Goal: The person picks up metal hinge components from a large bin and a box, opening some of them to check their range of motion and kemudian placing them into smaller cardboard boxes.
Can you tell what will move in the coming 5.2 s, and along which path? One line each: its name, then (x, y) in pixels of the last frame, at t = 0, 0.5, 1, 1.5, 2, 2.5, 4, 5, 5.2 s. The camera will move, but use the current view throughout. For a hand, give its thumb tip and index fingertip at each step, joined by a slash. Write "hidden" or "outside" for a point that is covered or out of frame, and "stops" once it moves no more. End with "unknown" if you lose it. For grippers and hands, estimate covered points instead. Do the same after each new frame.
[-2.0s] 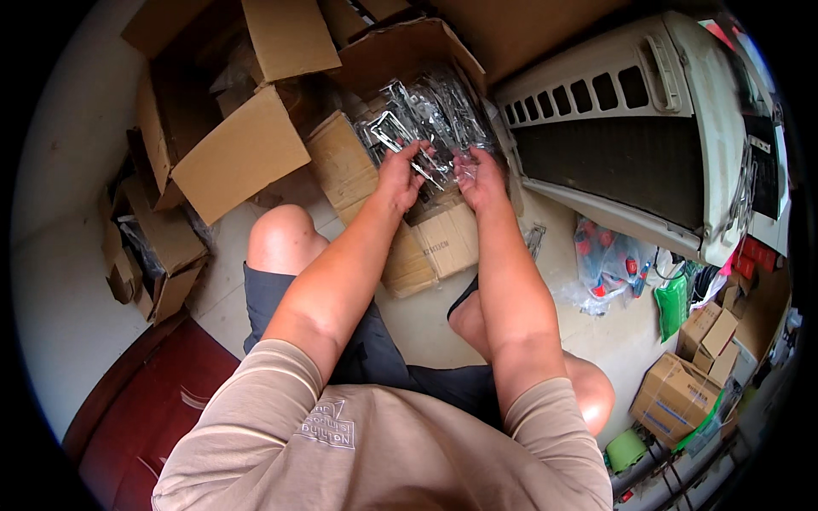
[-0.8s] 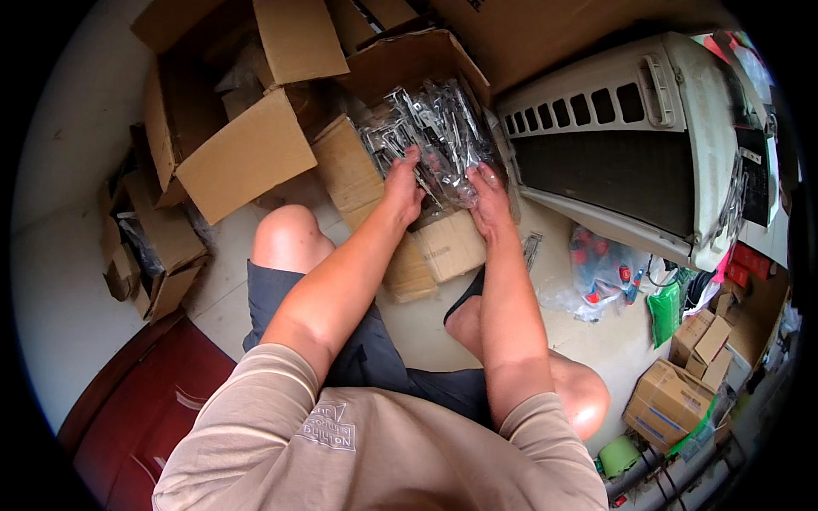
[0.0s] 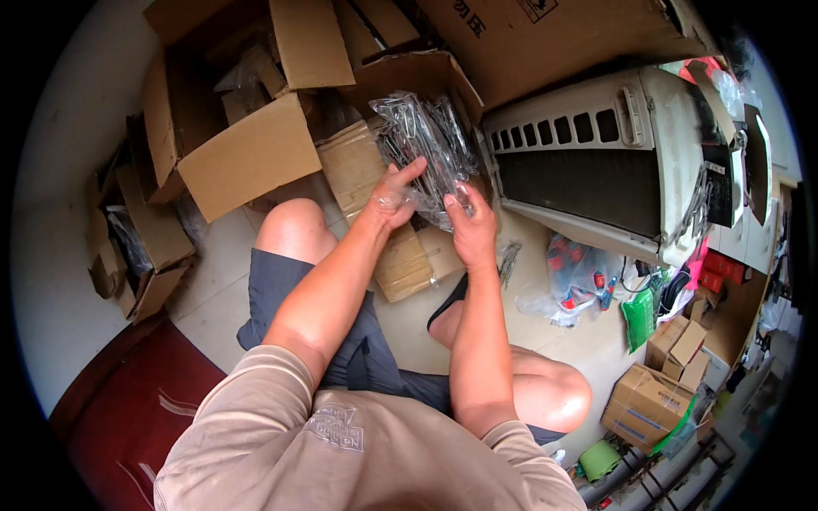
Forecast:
plastic-wrapped metal hinges: (412, 156) (417, 174) (413, 196) (415, 189) (422, 187) (432, 217) (462, 260) (451, 258) (451, 258)
plastic-wrapped metal hinge pack: (437, 160) (444, 170) (479, 197) (490, 194) (476, 195) (448, 209) (480, 255) (473, 252) (473, 252)
left hand: (423, 160)/(426, 150) (436, 185)/(438, 165) (421, 181)/(437, 170) (417, 191)/(432, 158) (424, 187)/(432, 156) (427, 182)/(446, 190) (415, 170)/(412, 168) (424, 162)/(426, 159) (424, 167)/(423, 165)
right hand: (447, 198)/(455, 187) (437, 189)/(442, 170) (477, 188)/(468, 182) (489, 193)/(482, 184) (469, 197)/(464, 187) (434, 209)/(437, 196) (471, 257)/(465, 244) (460, 256)/(457, 245) (461, 254)/(458, 243)

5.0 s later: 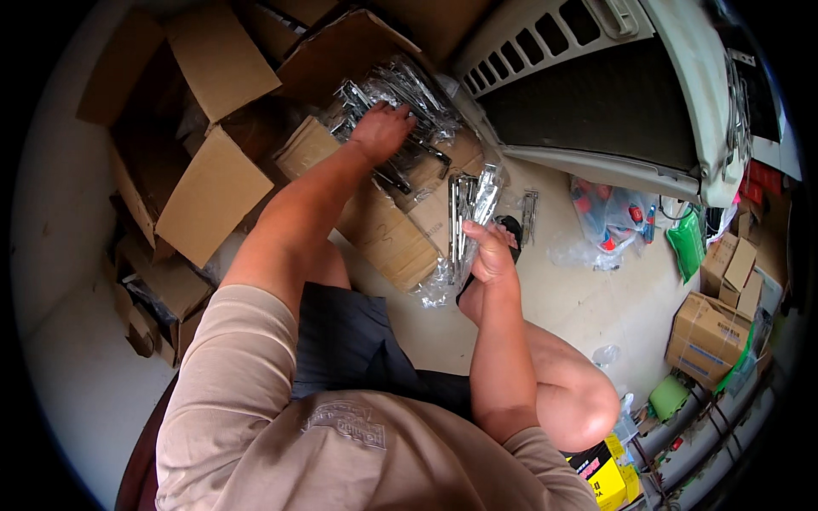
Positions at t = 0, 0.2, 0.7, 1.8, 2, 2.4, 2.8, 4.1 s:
plastic-wrapped metal hinges: (456, 230) (456, 230) (459, 225) (423, 160) (421, 166) (442, 181) (444, 166) (439, 184)
plastic-wrapped metal hinge pack: (479, 217) (479, 218) (481, 213) (436, 149) (435, 160) (456, 171) (456, 157) (446, 163)
silver folding hinge: hidden hidden hidden (360, 115) (372, 123) (398, 123) (378, 165) (221, 279)
left hand: (401, 131)/(403, 127) (401, 137)/(401, 135) (399, 140)/(398, 140) (366, 148)/(360, 143) (381, 154)/(376, 144) (395, 160)/(394, 155) (373, 155)/(374, 132) (226, 328)/(211, 273)
right hand: (465, 226)/(461, 213) (465, 224)/(461, 211) (466, 218)/(463, 207) (417, 156)/(424, 139) (414, 176)/(416, 158) (439, 176)/(444, 160) (440, 163)/(447, 147) (440, 156)/(457, 144)

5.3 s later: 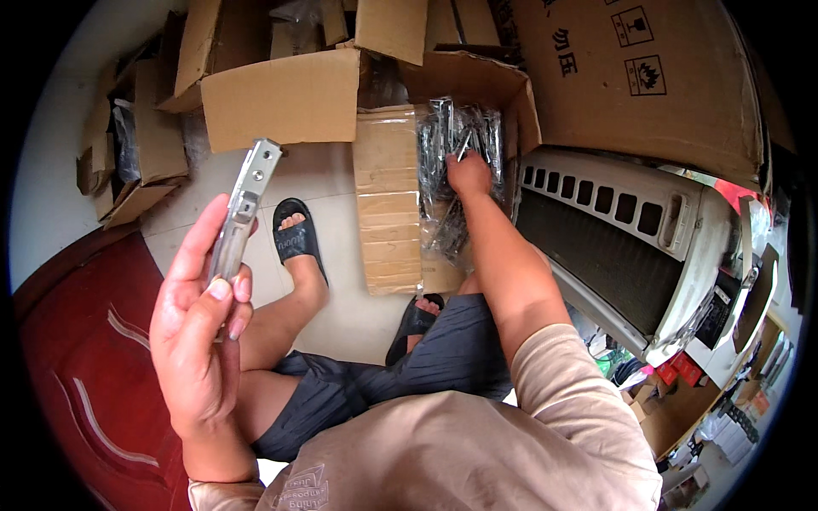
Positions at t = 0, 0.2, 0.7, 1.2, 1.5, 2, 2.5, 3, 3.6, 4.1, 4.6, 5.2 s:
silver folding hinge: (243, 224) (280, 231) (346, 213) (352, 194) (371, 194) (367, 188) (323, 164) (302, 149) (425, 141) (492, 179) (509, 242) (460, 198)
silver folding hinge: (463, 147) (455, 147) (458, 145) (451, 149) (449, 147) (441, 142) (442, 152) (443, 163) stops
left hand: (228, 280)/(225, 207) (250, 249)/(273, 212) (351, 259)/(356, 217) (374, 230)/(370, 199) (373, 214)/(388, 191) (376, 215)/(385, 188) (338, 191)/(344, 159) (326, 170)/(327, 144) (443, 158)/(447, 150) (489, 203)/(490, 218) (501, 257)/(487, 271) (436, 238)/(441, 237)
right hand: (451, 160)/(466, 157) (445, 158)/(464, 156) (445, 148)/(456, 144) (448, 146)/(446, 151) (455, 144)/(451, 147) (435, 148)/(433, 153) (424, 139)/(416, 144) (348, 210)/(367, 179) (444, 188)/(462, 189) (474, 230)/(487, 253) (513, 303)/(517, 329) (510, 279)/(493, 291)

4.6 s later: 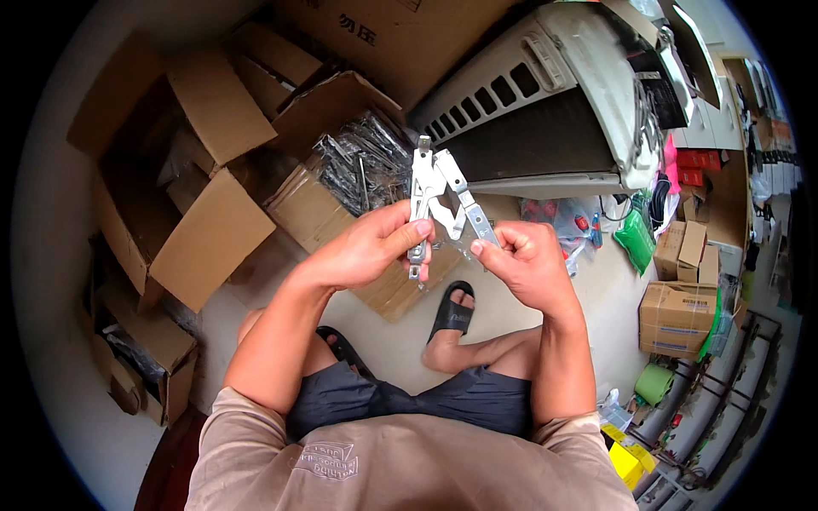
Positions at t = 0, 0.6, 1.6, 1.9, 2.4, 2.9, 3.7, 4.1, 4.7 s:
silver folding hinge: (437, 204) (371, 207) (393, 184) (385, 173) (633, 88) (610, 81) (603, 78) hidden hidden
left hand: (432, 223)/(435, 240) (366, 251)/(377, 245) (387, 239)/(397, 201) (379, 234)/(390, 189) (373, 219)/(387, 171) (372, 209)/(387, 165) (363, 192)/(372, 169) (362, 227)/(364, 203) (364, 235)/(367, 210)
right hand: (477, 246)/(501, 263) (446, 233)/(451, 251) (466, 204)/(457, 228) (465, 193)/(453, 213) (681, 134)/(660, 142) (655, 124)/(641, 144) (377, 241)/(391, 241) (370, 342)/(372, 335) (380, 318)/(385, 317)

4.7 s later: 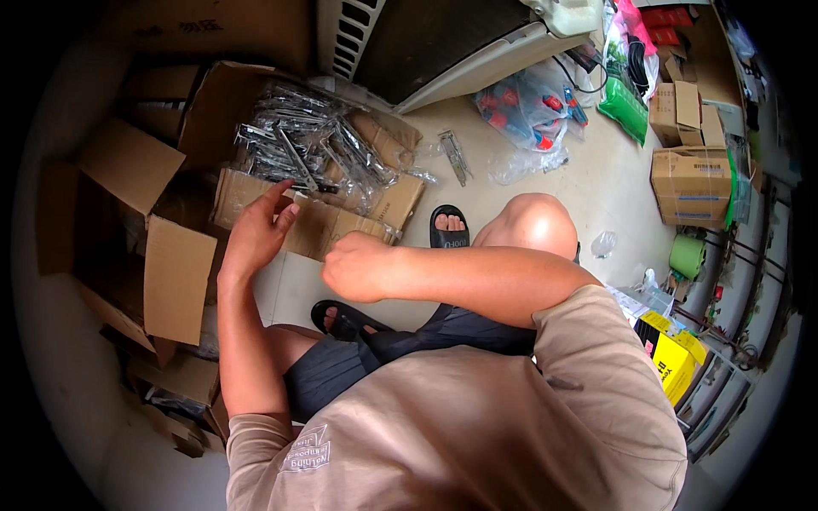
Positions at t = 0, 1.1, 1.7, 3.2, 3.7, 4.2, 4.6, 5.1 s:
silver folding hinge: (295, 157) (295, 157) (292, 146) (212, 185) (210, 175) (211, 182) (203, 179) (201, 181)
left hand: (294, 210)/(290, 183) (258, 229)/(254, 237) (240, 227)/(241, 236) (243, 191)/(243, 181) (245, 179)/(245, 166) (251, 181)/(256, 170) (243, 173)/(247, 167) (245, 178)/(236, 168)
right hand: (348, 283)/(354, 280) (313, 185)/(323, 176) (305, 163)/(313, 159) (250, 211)/(255, 202) (253, 200)/(260, 186) (258, 202)/(263, 190) (255, 192)/(258, 187) (255, 197)/(254, 190)

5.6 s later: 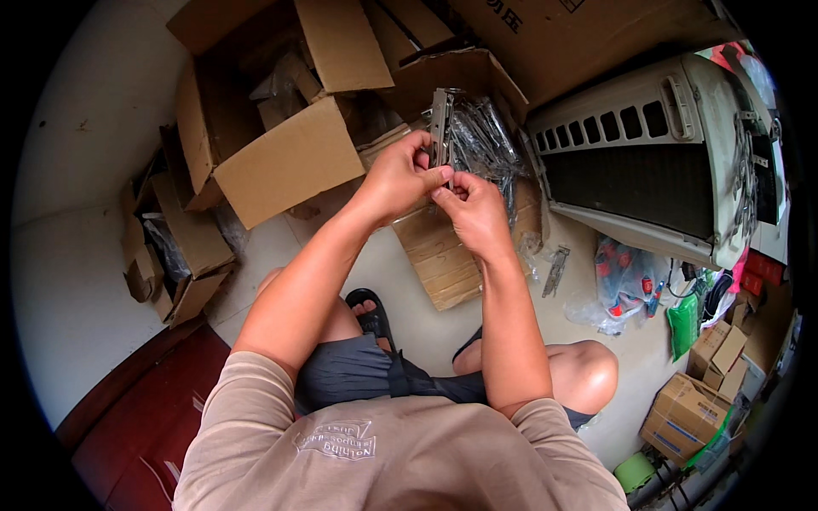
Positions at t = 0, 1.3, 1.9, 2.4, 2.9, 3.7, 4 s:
silver folding hinge: (441, 135) (423, 129) (407, 127) (395, 132) (387, 125) (412, 136) (437, 142)
silver folding hinge: hidden hidden (447, 196) (435, 190) (429, 194) (462, 144) (478, 130)
left hand: (448, 171)/(442, 151) (440, 151)/(449, 140) (419, 149)/(423, 138) (409, 157)/(409, 150) (406, 150)/(406, 142) (432, 157)/(433, 149) (459, 167)/(458, 157)
right hand: (434, 190)/(442, 190) (476, 178)/(479, 185) (401, 237)/(397, 240) (446, 215)/(455, 205) (440, 216)/(446, 216) (450, 175)/(445, 178) (465, 168)/(460, 169)

